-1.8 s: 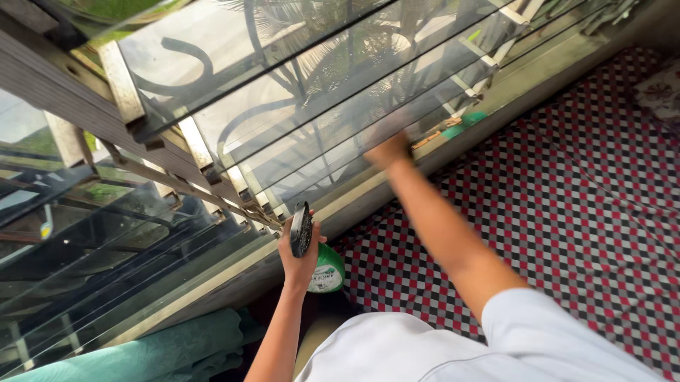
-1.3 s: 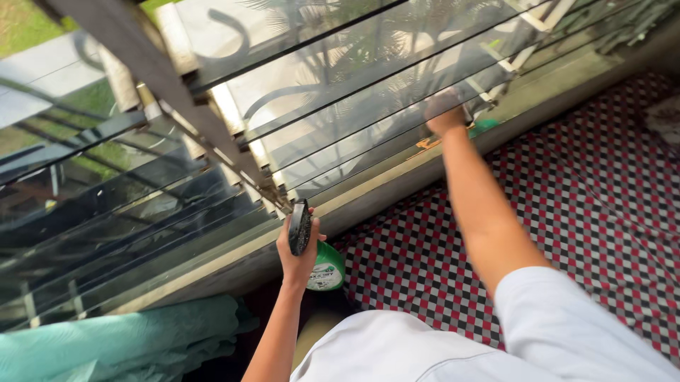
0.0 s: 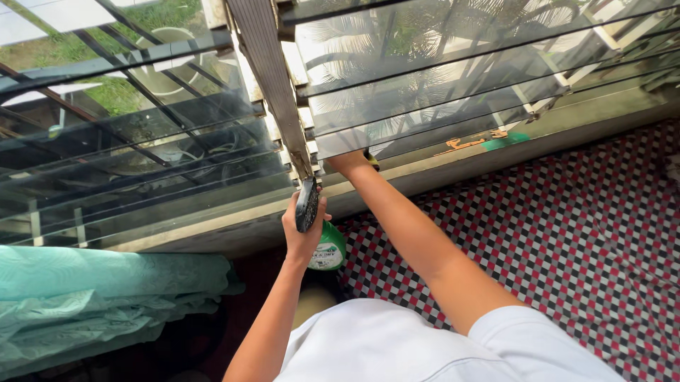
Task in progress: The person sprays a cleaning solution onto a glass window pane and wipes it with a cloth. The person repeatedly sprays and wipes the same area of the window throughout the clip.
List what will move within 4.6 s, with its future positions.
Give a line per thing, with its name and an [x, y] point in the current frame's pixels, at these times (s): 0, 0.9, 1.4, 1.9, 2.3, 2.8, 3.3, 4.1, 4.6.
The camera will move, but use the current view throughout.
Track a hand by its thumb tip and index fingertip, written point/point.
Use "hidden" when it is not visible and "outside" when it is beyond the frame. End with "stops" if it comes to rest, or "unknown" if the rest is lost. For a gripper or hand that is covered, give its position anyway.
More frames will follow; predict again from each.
green spray bottle with black trigger: [323, 233] [314, 241] [314, 246] [321, 245] [323, 246] [325, 241] [324, 240] [330, 242] [365, 241]
dark wiping cloth: [363, 158] [361, 165] [363, 150] [440, 134] [385, 146] [469, 135] [368, 158] [379, 152] [456, 142]
left hand: [324, 198]/[318, 189] [314, 205]/[308, 196] [314, 208]/[308, 199] [323, 207]/[316, 198] [326, 208]/[320, 199] [328, 204]/[323, 195] [325, 202]/[319, 194] [334, 203]/[326, 194] [375, 204]/[370, 194]
right hand: [326, 140]/[325, 138] [336, 168]/[326, 159] [329, 141]/[323, 134] [429, 136]/[423, 132] [356, 140]/[354, 134] [450, 109]/[457, 100] [353, 152]/[352, 139] [360, 147]/[358, 132] [445, 125]/[449, 117]

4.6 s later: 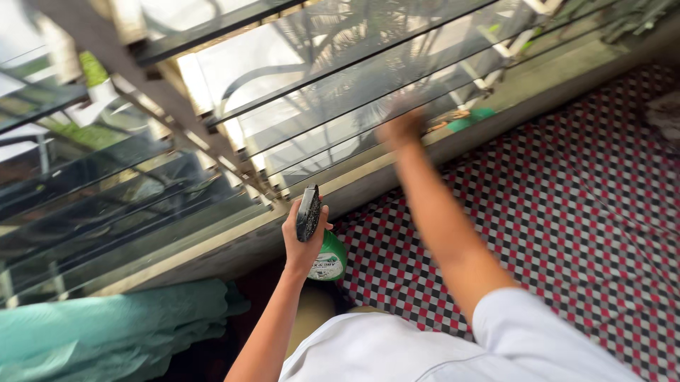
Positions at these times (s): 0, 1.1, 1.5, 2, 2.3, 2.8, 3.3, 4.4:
green spray bottle with black trigger: [324, 244] [360, 226] [357, 228] [356, 227] [362, 227] [365, 224] [362, 226] [343, 232]
dark wiping cloth: [408, 123] [462, 108] [416, 143] [462, 99] [456, 115] [474, 105] [452, 110] [442, 109]
left hand: [326, 206]/[320, 196] [370, 192]/[365, 182] [368, 193]/[362, 182] [366, 193]/[360, 183] [373, 194]/[367, 185] [375, 189]/[370, 180] [373, 189]/[367, 178] [351, 195]/[345, 185]
right hand: [393, 108]/[396, 99] [441, 101]/[437, 94] [390, 133]/[388, 126] [435, 89]/[434, 88] [438, 114]/[437, 112] [450, 98]/[448, 88] [426, 94]/[426, 93] [420, 107]/[416, 99]

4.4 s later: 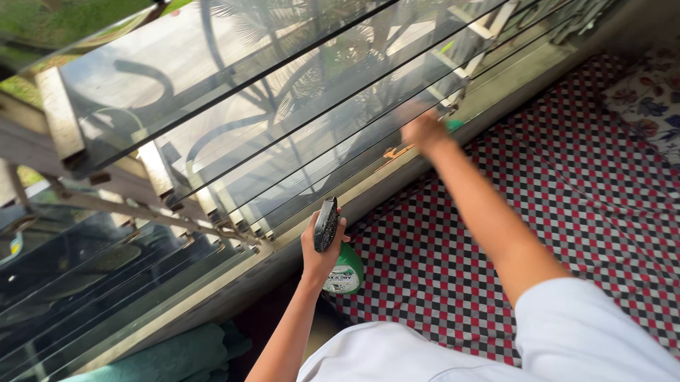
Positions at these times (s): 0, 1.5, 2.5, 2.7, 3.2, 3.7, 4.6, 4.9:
green spray bottle with black trigger: [340, 257] [289, 277] [267, 278] [267, 281] [279, 277] [280, 286] [272, 292] [276, 286]
dark wiping cloth: [427, 124] [426, 121] [312, 195] [361, 153] [321, 189] [348, 169] [310, 190] [319, 199]
left hand: [344, 219]/[338, 209] [281, 237]/[275, 230] [256, 240]/[249, 230] [257, 242]/[251, 233] [270, 242]/[263, 232] [271, 248]/[265, 239] [260, 256]/[254, 246] [268, 249]/[260, 239]
right hand: [406, 123]/[401, 116] [400, 116]/[397, 110] [299, 206]/[284, 202] [351, 157]/[341, 154] [303, 199]/[292, 196] [332, 152]/[329, 143] [280, 187]/[277, 185] [292, 210]/[275, 208]

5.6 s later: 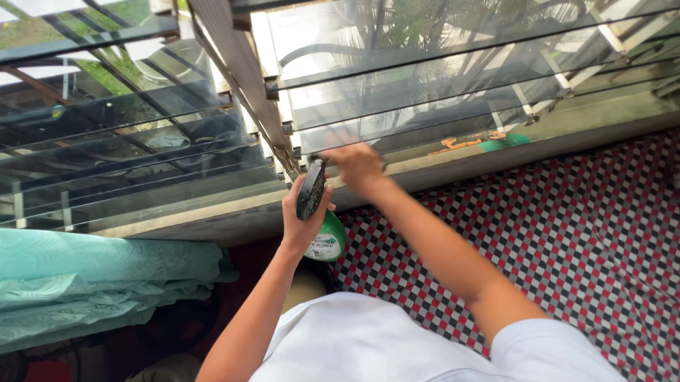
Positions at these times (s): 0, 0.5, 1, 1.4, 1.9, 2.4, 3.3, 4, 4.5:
green spray bottle with black trigger: [322, 223] [338, 223] [366, 220] [386, 219] [394, 215] [402, 216] [374, 209] [358, 224] [367, 227]
dark wiping cloth: [363, 160] [472, 135] [528, 131] [460, 161] [529, 129] [537, 140] [509, 133] [533, 119] [409, 148]
left hand: [331, 185]/[326, 174] [348, 185]/[343, 175] [381, 187]/[378, 174] [405, 186]/[403, 174] [415, 186]/[412, 173] [424, 186]/[420, 173] [388, 176]/[387, 164] [369, 188]/[366, 176] [381, 193]/[377, 180]
right hand: [344, 160]/[334, 152] [442, 128]/[443, 121] [498, 121]/[499, 108] [442, 144]/[441, 136] [500, 105]/[501, 99] [513, 120]/[516, 114] [476, 111]/[481, 98] [514, 117]/[512, 107] [409, 147]/[400, 140]

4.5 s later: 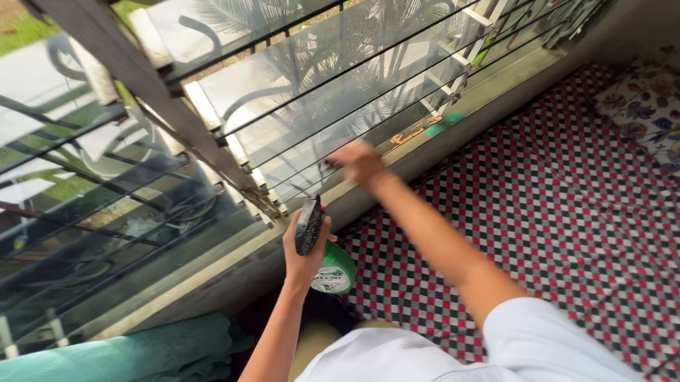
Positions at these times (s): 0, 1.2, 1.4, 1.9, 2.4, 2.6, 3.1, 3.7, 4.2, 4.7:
green spray bottle with black trigger: [325, 257] [319, 317] [351, 285] [411, 219] [391, 208] [395, 210] [350, 238] [355, 258] [298, 289] [299, 292]
dark wiping cloth: [348, 161] [456, 103] [430, 134] [432, 109] [408, 126] [439, 103] [317, 179] [351, 157] [390, 130] [294, 187]
left hand: [326, 220]/[320, 209] [322, 272]/[318, 264] [352, 244]/[346, 236] [400, 180]/[390, 175] [385, 167]/[375, 163] [390, 171]/[380, 166] [336, 202]/[323, 191] [337, 217]/[329, 208] [275, 244]/[268, 240] [274, 248]/[268, 243]
right hand: [348, 160]/[338, 157] [431, 101]/[433, 98] [397, 128]/[397, 123] [402, 112]/[396, 105] [384, 123]/[385, 116] [407, 97]/[409, 93] [308, 185]/[305, 181] [320, 155]/[317, 148] [363, 134]/[358, 121] [273, 196]/[261, 197]

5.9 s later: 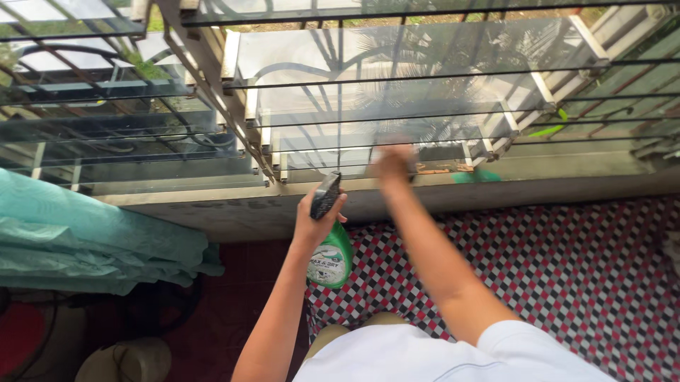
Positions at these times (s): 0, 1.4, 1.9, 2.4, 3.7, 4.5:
green spray bottle with black trigger: [328, 238] [319, 250] [301, 248] [307, 251] [249, 279] [323, 248]
dark wiping cloth: [394, 159] [391, 168] [368, 158] [338, 162] [284, 167] [444, 154]
left hand: [343, 195]/[340, 190] [329, 206]/[326, 197] [308, 203]/[304, 197] [318, 206]/[313, 199] [248, 233]/[244, 227] [342, 207]/[339, 202]
right hand: [381, 152]/[377, 141] [384, 169]/[377, 160] [364, 158]/[350, 153] [326, 158]/[319, 152] [286, 175]/[264, 173] [427, 145]/[423, 139]

